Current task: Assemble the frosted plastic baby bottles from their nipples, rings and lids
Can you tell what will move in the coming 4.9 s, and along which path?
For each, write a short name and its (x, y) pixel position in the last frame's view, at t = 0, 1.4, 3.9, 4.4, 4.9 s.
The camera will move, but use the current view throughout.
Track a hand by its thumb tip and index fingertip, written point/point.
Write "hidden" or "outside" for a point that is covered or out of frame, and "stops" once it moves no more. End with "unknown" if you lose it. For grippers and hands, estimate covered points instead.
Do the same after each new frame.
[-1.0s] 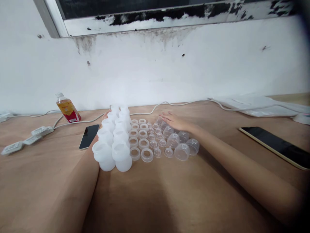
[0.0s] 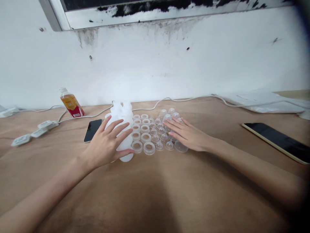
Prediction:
left hand: (132, 151)/(134, 131) (148, 177)/(151, 158) unknown
right hand: (170, 134)/(163, 123) (165, 179)/(152, 160) unknown

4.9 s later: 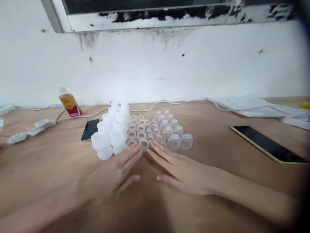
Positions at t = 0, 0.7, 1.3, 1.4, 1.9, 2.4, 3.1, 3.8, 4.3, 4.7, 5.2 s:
translucent screw ring: (144, 144) (144, 144) (144, 143) (143, 145) (143, 151) (144, 146) (145, 147) (147, 148) (147, 152) (147, 155) (149, 152)
clear silicone nipple: (153, 144) (153, 144) (154, 143) (154, 144) (153, 153) (157, 141) (159, 140) (157, 146) (149, 152) (149, 154) (149, 151)
right hand: (160, 177)/(148, 153) (159, 180)/(148, 159) (155, 143)/(153, 138) (154, 143)/(153, 142) (153, 156)/(151, 153) (158, 146)/(155, 135) (158, 142)/(161, 134) (153, 148)/(161, 151) (152, 154)/(147, 154) (151, 154)/(147, 155) (154, 154)/(149, 145)

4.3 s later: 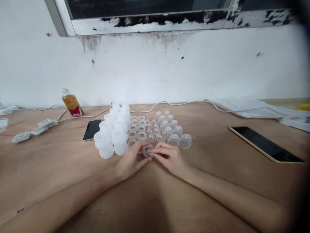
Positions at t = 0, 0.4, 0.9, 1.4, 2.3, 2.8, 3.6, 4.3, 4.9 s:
translucent screw ring: (148, 151) (148, 154) (150, 152) (153, 153) (151, 156) (149, 151) (148, 154) (153, 151) (154, 147)
clear silicone nipple: (150, 152) (150, 155) (150, 152) (153, 153) (150, 154) (149, 149) (148, 153) (152, 151) (153, 147)
left hand: (149, 159)/(150, 145) (151, 160)/(153, 149) (152, 160)/(150, 147) (151, 159)/(151, 146) (146, 156)/(147, 152) (145, 154)/(147, 147) (144, 158)/(145, 154) (153, 158)/(150, 146) (119, 146)/(119, 134)
right hand: (153, 153)/(148, 153) (151, 153)/(148, 154) (155, 153)/(150, 145) (152, 151)/(152, 151) (151, 152)/(147, 153) (154, 152)/(146, 146) (154, 155)/(147, 150) (153, 148)/(147, 143) (152, 145)/(147, 141)

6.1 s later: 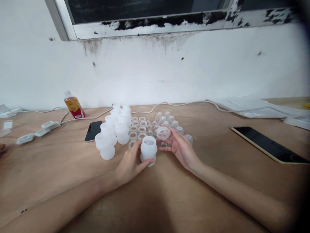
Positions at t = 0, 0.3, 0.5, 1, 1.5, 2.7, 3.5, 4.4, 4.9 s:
frosted baby bottle body: (149, 150) (149, 148) (148, 152) (142, 154) (147, 149) (146, 152) (141, 144) (143, 149) (144, 155)
translucent screw ring: (163, 133) (163, 134) (161, 143) (161, 145) (162, 146) (159, 145) (152, 136) (156, 141) (157, 144)
clear silicone nipple: (164, 133) (164, 133) (165, 141) (166, 145) (167, 145) (165, 144) (157, 133) (161, 138) (163, 140)
clear domed lid: (188, 140) (188, 140) (188, 140) (188, 140) (188, 140) (188, 140) (167, 132) (164, 137) (164, 140)
left hand: (152, 160)/(147, 142) (152, 159)/(149, 138) (150, 161)/(149, 137) (147, 147)/(151, 157) (149, 157)/(152, 139) (149, 157)/(147, 141) (145, 150)/(142, 136) (148, 154)/(147, 143) (149, 152)/(150, 150)
right hand: (169, 131)/(162, 126) (165, 143)/(164, 125) (163, 153)/(157, 138) (166, 152)/(159, 143) (164, 140)/(161, 143) (179, 127)/(179, 133) (173, 129)/(169, 125) (167, 142)/(162, 131) (166, 145)/(159, 133)

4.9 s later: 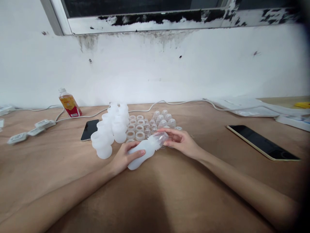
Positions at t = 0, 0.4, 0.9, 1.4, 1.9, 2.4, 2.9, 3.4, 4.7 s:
frosted baby bottle body: (141, 154) (142, 153) (150, 152) (181, 112) stops
translucent screw ring: (155, 142) (155, 144) (165, 138) (183, 105) stops
clear silicone nipple: (160, 138) (161, 140) (172, 133) (185, 101) stops
clear domed lid: (161, 138) (161, 140) (173, 132) (185, 100) stops
translucent screw ring: (130, 143) (130, 143) (130, 143) (130, 143) (130, 143) (130, 143) (130, 143) (130, 143) (138, 144)
clear silicone nipple: (161, 144) (161, 144) (161, 144) (161, 144) (161, 144) (161, 144) (161, 144) (161, 144) (153, 146)
left hand: (146, 151)/(148, 148) (146, 156)/(146, 147) (153, 164)/(147, 144) (149, 164)/(153, 153) (148, 165)/(153, 156) (151, 172)/(157, 168) (146, 184)/(152, 158) (145, 184)/(150, 157) (141, 150)/(138, 140)
right hand: (163, 143)/(157, 131) (161, 148)/(155, 134) (158, 155)/(155, 127) (177, 110)/(183, 103) (178, 111)/(185, 104) (185, 108)/(197, 104) (150, 170)/(138, 153) (149, 169)/(140, 152) (152, 149)/(152, 139)

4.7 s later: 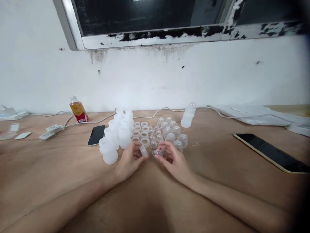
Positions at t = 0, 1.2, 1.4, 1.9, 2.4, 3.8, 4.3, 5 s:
translucent screw ring: (143, 151) (147, 148) (147, 149) (151, 152) stops
clear silicone nipple: (158, 153) (157, 147) (155, 148) (152, 152) stops
left hand: (146, 156)/(143, 147) (149, 155)/(145, 143) (150, 156)/(146, 144) (152, 160)/(152, 149) (148, 151)/(149, 148) (151, 156)/(145, 152) (147, 155)/(146, 153) (147, 152)/(147, 152)
right hand: (157, 156)/(157, 146) (154, 150)/(153, 146) (155, 150)/(150, 142) (152, 151)/(150, 143) (152, 150)/(148, 146) (152, 153)/(146, 148) (151, 153)/(146, 146) (151, 150)/(145, 145)

